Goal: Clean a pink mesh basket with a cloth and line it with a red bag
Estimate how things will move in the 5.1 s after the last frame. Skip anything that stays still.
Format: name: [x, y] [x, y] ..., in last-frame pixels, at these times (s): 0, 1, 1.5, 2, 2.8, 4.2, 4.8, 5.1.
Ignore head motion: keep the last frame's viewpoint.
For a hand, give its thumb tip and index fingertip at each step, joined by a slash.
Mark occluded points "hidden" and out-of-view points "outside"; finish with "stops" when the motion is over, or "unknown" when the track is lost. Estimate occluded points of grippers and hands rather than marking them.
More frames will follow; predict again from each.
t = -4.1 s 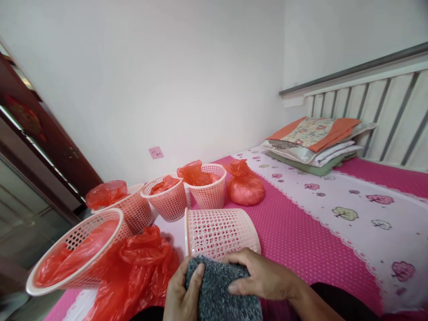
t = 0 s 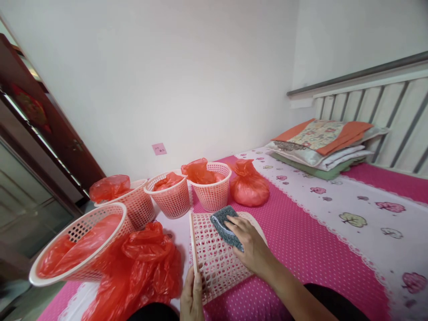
pink mesh basket: [223, 252] hidden hidden [231, 239] [221, 250] [225, 243] stops
blue-grey cleaning cloth: [226, 226] [207, 246] [207, 250] [207, 258] [229, 228] [253, 212] [249, 216] [243, 220]
right hand: [237, 244]/[222, 223] [220, 277]/[198, 245] [223, 281]/[197, 256] [216, 288]/[196, 271] [241, 245]/[224, 233] [259, 222]/[251, 207] [253, 230]/[244, 214] [248, 236]/[237, 217]

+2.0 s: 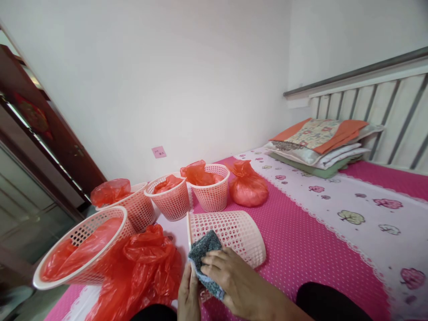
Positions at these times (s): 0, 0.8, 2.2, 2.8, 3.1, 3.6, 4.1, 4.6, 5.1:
pink mesh basket: [230, 239] [220, 250] [224, 243] [223, 243] [224, 243] [221, 246] [232, 240] [233, 236] [230, 233]
blue-grey cleaning cloth: [206, 259] [228, 228] [251, 212] [248, 216] [242, 220] [229, 225] [219, 231] [208, 238] [206, 242]
left hand: [195, 268]/[194, 258] [195, 256]/[197, 249] [208, 255]/[212, 252] [213, 260]/[217, 266] [214, 259]/[215, 272] [216, 261]/[219, 273] [217, 269]/[225, 270] [224, 280]/[231, 272] [220, 268]/[220, 266]
right hand: [214, 288]/[195, 271] [240, 245]/[223, 234] [257, 222]/[249, 207] [252, 230]/[243, 215] [247, 236]/[236, 217] [238, 247]/[223, 225] [230, 257]/[214, 232] [220, 264]/[201, 241] [209, 266]/[198, 249]

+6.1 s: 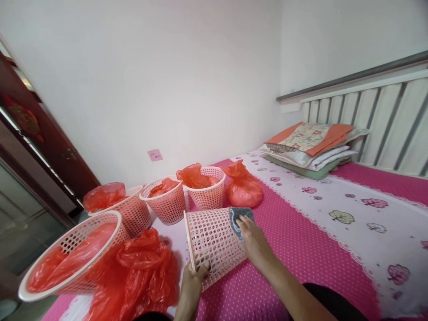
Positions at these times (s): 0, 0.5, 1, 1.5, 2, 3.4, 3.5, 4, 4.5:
pink mesh basket: [218, 242] [218, 244] [216, 247] [217, 248] [217, 249] [228, 241] [228, 241] [226, 240] [225, 239]
blue-grey cleaning cloth: [239, 220] [248, 218] [246, 218] [244, 219] [242, 220] [204, 241] [201, 244] [199, 250] [201, 254]
left hand: [211, 259]/[211, 257] [213, 272]/[215, 268] [204, 260]/[201, 253] [205, 258]/[206, 264] [207, 261]/[207, 265] [219, 284]/[218, 270] [221, 288]/[217, 271] [215, 277]/[212, 274] [211, 266]/[209, 262]
right hand: [247, 235]/[235, 220] [253, 229]/[243, 215] [251, 229]/[242, 216] [249, 230]/[241, 212] [247, 235]/[237, 218] [219, 268]/[201, 244] [214, 272]/[197, 248] [208, 279]/[194, 256] [212, 280]/[196, 263]

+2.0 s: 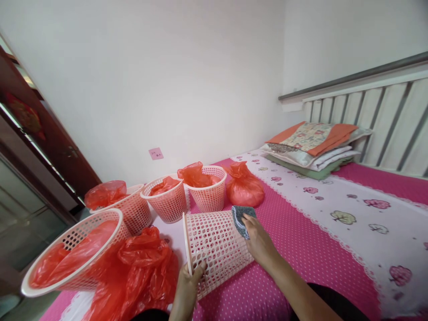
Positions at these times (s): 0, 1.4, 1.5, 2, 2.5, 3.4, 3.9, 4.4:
pink mesh basket: [218, 248] [229, 240] [229, 240] [227, 239] [226, 238] [219, 244] stops
blue-grey cleaning cloth: [243, 219] [205, 240] [202, 243] [200, 248] [202, 252] [250, 215] [247, 219] [244, 219]
left hand: [208, 260]/[208, 263] [220, 282]/[219, 269] [222, 286]/[218, 270] [216, 275]/[213, 273] [212, 264]/[210, 261] [212, 268]/[211, 265] [210, 260]/[206, 256] [210, 259]/[210, 258]
right hand: [248, 234]/[238, 217] [220, 267]/[202, 242] [215, 270]/[198, 247] [209, 277]/[195, 254] [213, 279]/[197, 261] [251, 226]/[243, 213] [251, 231]/[242, 223] [252, 233]/[241, 218]

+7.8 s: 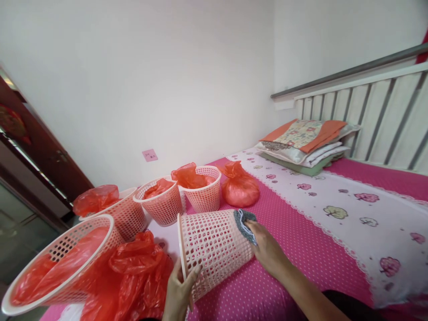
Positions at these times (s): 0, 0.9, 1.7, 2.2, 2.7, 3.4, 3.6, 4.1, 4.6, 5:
pink mesh basket: [213, 248] [215, 249] [215, 248] [213, 249] [207, 248] [215, 234] [214, 235] [214, 237] [212, 239] [209, 240]
blue-grey cleaning cloth: [245, 225] [243, 225] [244, 221] [245, 226] [235, 228] [196, 225] [188, 231] [191, 244] [194, 254] [212, 252]
left hand: [199, 264]/[196, 256] [206, 262]/[206, 262] [214, 272]/[210, 270] [209, 273]/[211, 272] [200, 268]/[202, 274] [205, 255]/[204, 257] [206, 263]/[204, 261] [206, 266]/[205, 265] unknown
right hand: [252, 238]/[241, 223] [249, 237]/[241, 220] [251, 234]/[241, 216] [253, 244]/[242, 223] [241, 246]/[230, 226] [202, 246]/[191, 226] [192, 250]/[183, 232] [194, 267]/[182, 248] [201, 277]/[187, 263] [222, 271]/[207, 258]

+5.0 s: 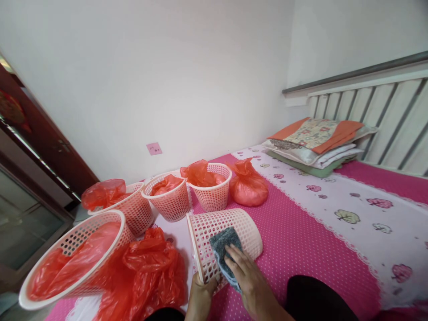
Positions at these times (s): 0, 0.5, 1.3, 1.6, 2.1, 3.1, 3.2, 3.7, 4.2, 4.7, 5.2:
blue-grey cleaning cloth: [226, 252] [262, 239] [272, 244] [267, 238] [255, 231] [225, 240] [219, 239] [203, 236] [208, 254] [233, 256] [275, 247]
left hand: [224, 272]/[224, 263] [224, 282]/[221, 277] [220, 258]/[217, 257] [218, 259]/[217, 260] [223, 267]/[220, 262] [222, 267]/[221, 257] unknown
right hand: [238, 272]/[222, 259] [265, 250]/[260, 234] [271, 243]/[269, 240] [269, 243]/[267, 232] [259, 241]/[255, 225] [231, 262]/[219, 239] [226, 261]/[213, 238] [200, 259]/[193, 240] [211, 278]/[201, 263] [243, 278]/[230, 265] [275, 244]/[271, 239]

